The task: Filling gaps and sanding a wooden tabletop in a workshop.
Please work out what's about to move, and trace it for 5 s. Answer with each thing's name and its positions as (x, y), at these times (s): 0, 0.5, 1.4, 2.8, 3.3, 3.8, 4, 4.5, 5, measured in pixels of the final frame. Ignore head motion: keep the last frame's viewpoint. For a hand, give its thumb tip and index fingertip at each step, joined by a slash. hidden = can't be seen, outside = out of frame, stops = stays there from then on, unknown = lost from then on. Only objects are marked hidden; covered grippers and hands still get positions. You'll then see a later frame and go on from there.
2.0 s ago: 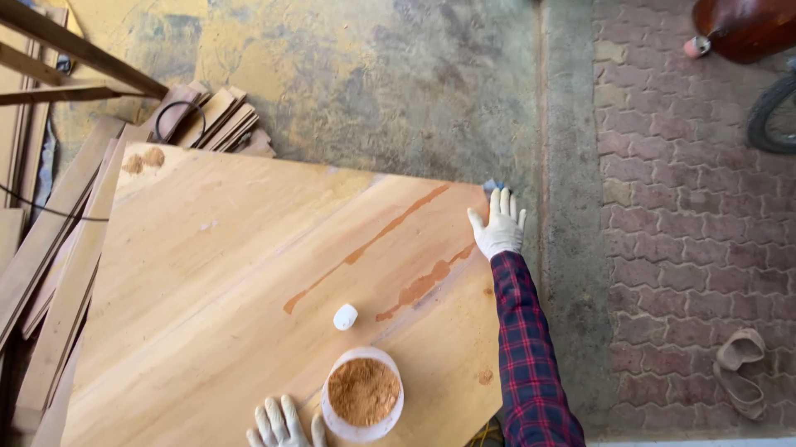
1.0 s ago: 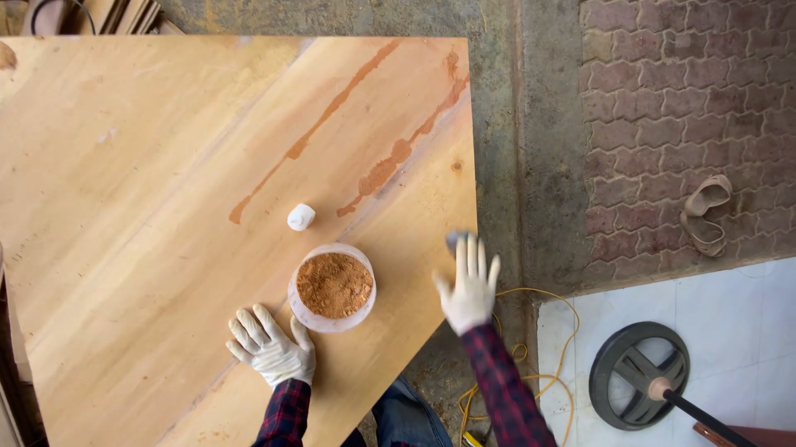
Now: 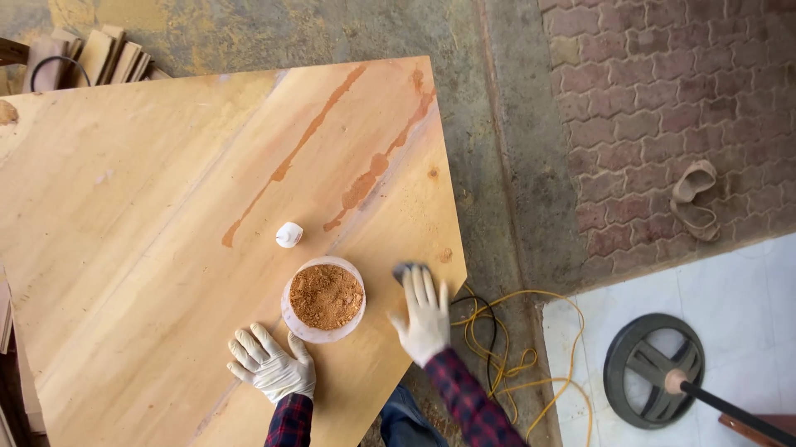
small blue-grey metal scraper: (408, 272) (447, 230) (399, 267) (410, 196) (459, 112) (455, 85) (422, 120) (414, 220) (366, 408)
plastic tub of sawdust filler: (323, 299) (323, 299) (323, 299) (323, 299) (323, 299) (323, 299) (323, 299) (323, 299) (273, 368)
right hand: (387, 308)/(410, 267) (420, 268)/(445, 235) (396, 304)/(403, 267) (397, 221)/(410, 183) (444, 139)/(463, 119) (465, 89)/(470, 82) (425, 138)/(423, 120) (416, 240)/(416, 220) outside/(360, 418)

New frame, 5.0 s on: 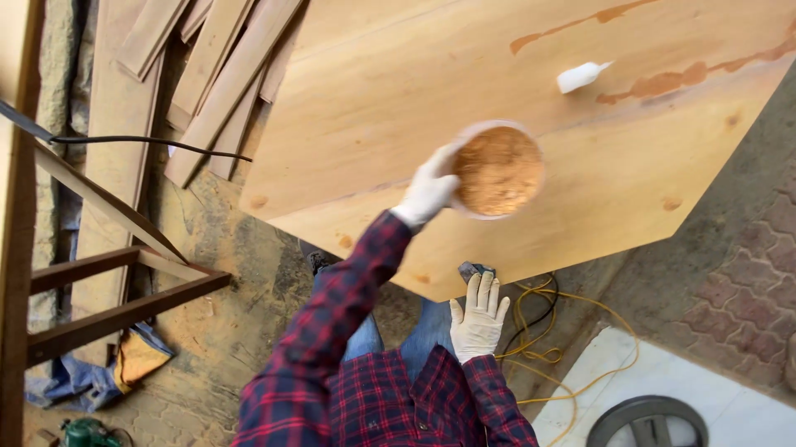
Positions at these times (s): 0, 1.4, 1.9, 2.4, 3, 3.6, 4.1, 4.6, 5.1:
small blue-grey metal scraper: (475, 272) outside outside outside hidden hidden hidden hidden hidden
plastic tub of sawdust filler: (495, 169) outside outside outside outside hidden hidden hidden hidden
teal angle grinder with yellow sanding disc: hidden outside outside outside (139, 442) outside outside outside (487, 416)
left hand: (453, 183)/(465, 142) outside outside outside (195, 367)/(249, 364) (383, 427)/(409, 446) (446, 426)/(483, 441) outside (515, 398)/(502, 369)
right hand: (452, 299)/(479, 273) outside outside outside (183, 446)/(231, 391) outside outside outside (512, 419)/(510, 385)

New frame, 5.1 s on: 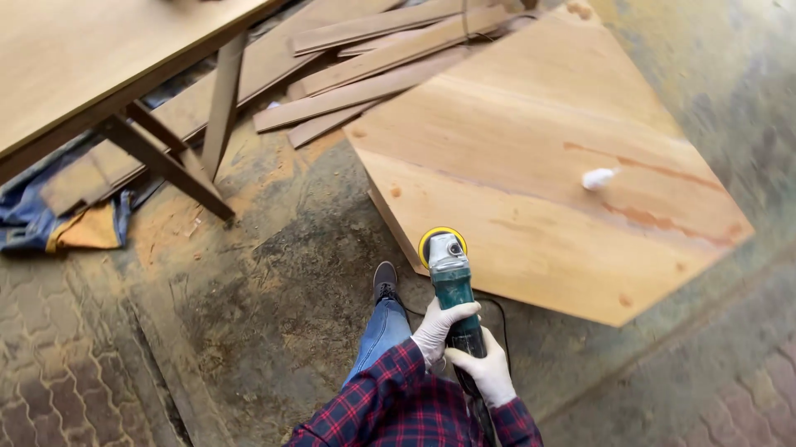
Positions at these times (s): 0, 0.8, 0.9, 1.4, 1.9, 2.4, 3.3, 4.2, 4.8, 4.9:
teal angle grinder with yellow sanding disc: (454, 296) (414, 198) (415, 200) (421, 204) (414, 202) (388, 159) (376, 137) (366, 132) (368, 135) (380, 140)
left hand: (474, 306)/(469, 296) (442, 217)/(429, 211) (443, 218)/(432, 213) (450, 221)/(435, 214) (442, 218)/(430, 212) (416, 177)/(405, 170) (405, 155)/(396, 151) (394, 149)/(385, 145) (396, 152)/(388, 149) (406, 159)/(398, 153)
right hand: (450, 352)/(459, 333) (432, 257)/(437, 246) (434, 257)/(437, 246) (440, 261)/(443, 250) (433, 260)/(437, 252) (406, 215)/(411, 211) (390, 190)/(395, 187) (385, 187)/(391, 184) (387, 189)/(392, 185) (394, 197)/(399, 194)

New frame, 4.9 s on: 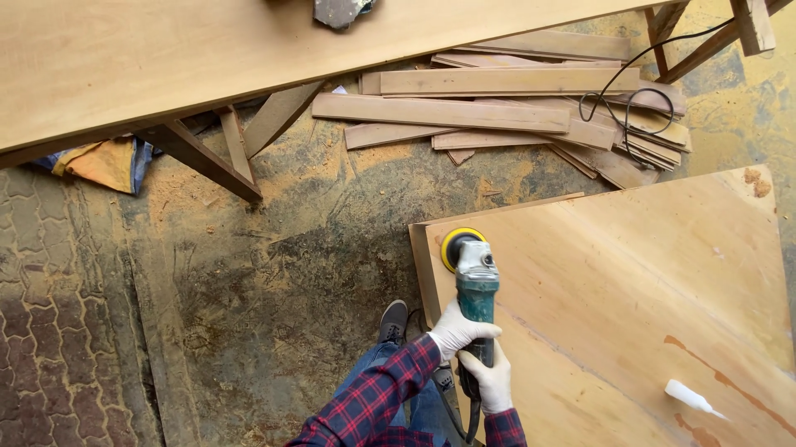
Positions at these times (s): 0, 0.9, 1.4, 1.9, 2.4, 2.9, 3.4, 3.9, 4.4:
teal angle grinder with yellow sanding disc: (475, 298) (521, 381) outside outside outside outside outside outside outside
left hand: (497, 328)/(485, 299) (540, 422)/(530, 381) outside outside outside outside outside outside outside
right hand: (463, 352)/(467, 341) (488, 428)/(495, 416) outside outside outside outside outside outside outside

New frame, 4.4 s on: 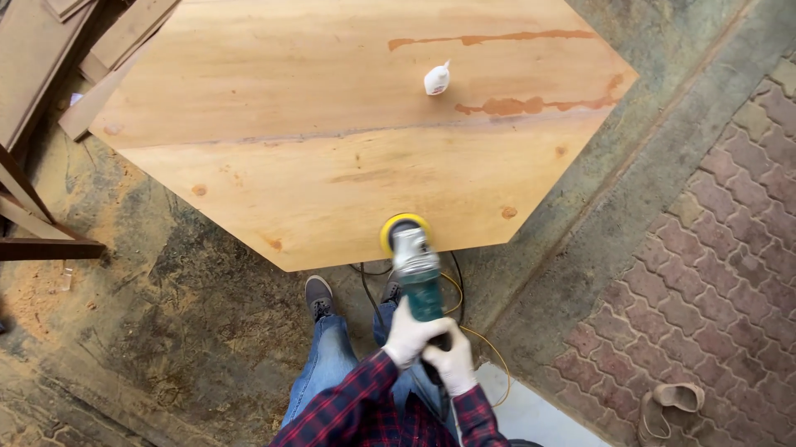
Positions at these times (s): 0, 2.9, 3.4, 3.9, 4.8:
small white glue bottle: (437, 79) outside outside hidden hidden
teal angle grinder with yellow sanding disc: (420, 289) hidden hidden (187, 298) (418, 292)
left hand: (449, 324)/(431, 302) outside outside outside (430, 322)/(427, 308)

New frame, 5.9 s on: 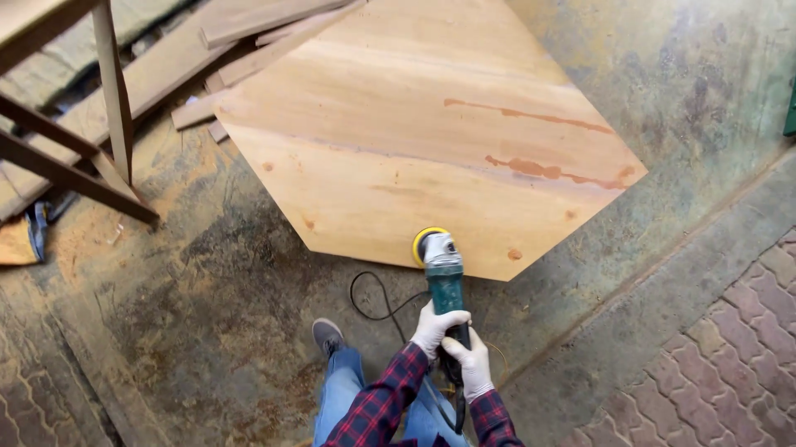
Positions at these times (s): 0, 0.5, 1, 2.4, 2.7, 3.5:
teal angle grinder with yellow sanding disc: (445, 288) (459, 289) (344, 284) (336, 280) (385, 279) (398, 287)
left hand: (464, 315)/(458, 306) (470, 317)/(462, 304) (364, 303)/(368, 302) (357, 298)/(360, 296) (405, 303)/(402, 299) (424, 310)/(424, 310)
right hand: (444, 341)/(446, 327) (452, 339)/(455, 327) (351, 335)/(358, 319) (345, 328)/(351, 316) (387, 332)/(391, 322) (408, 338)/(411, 323)

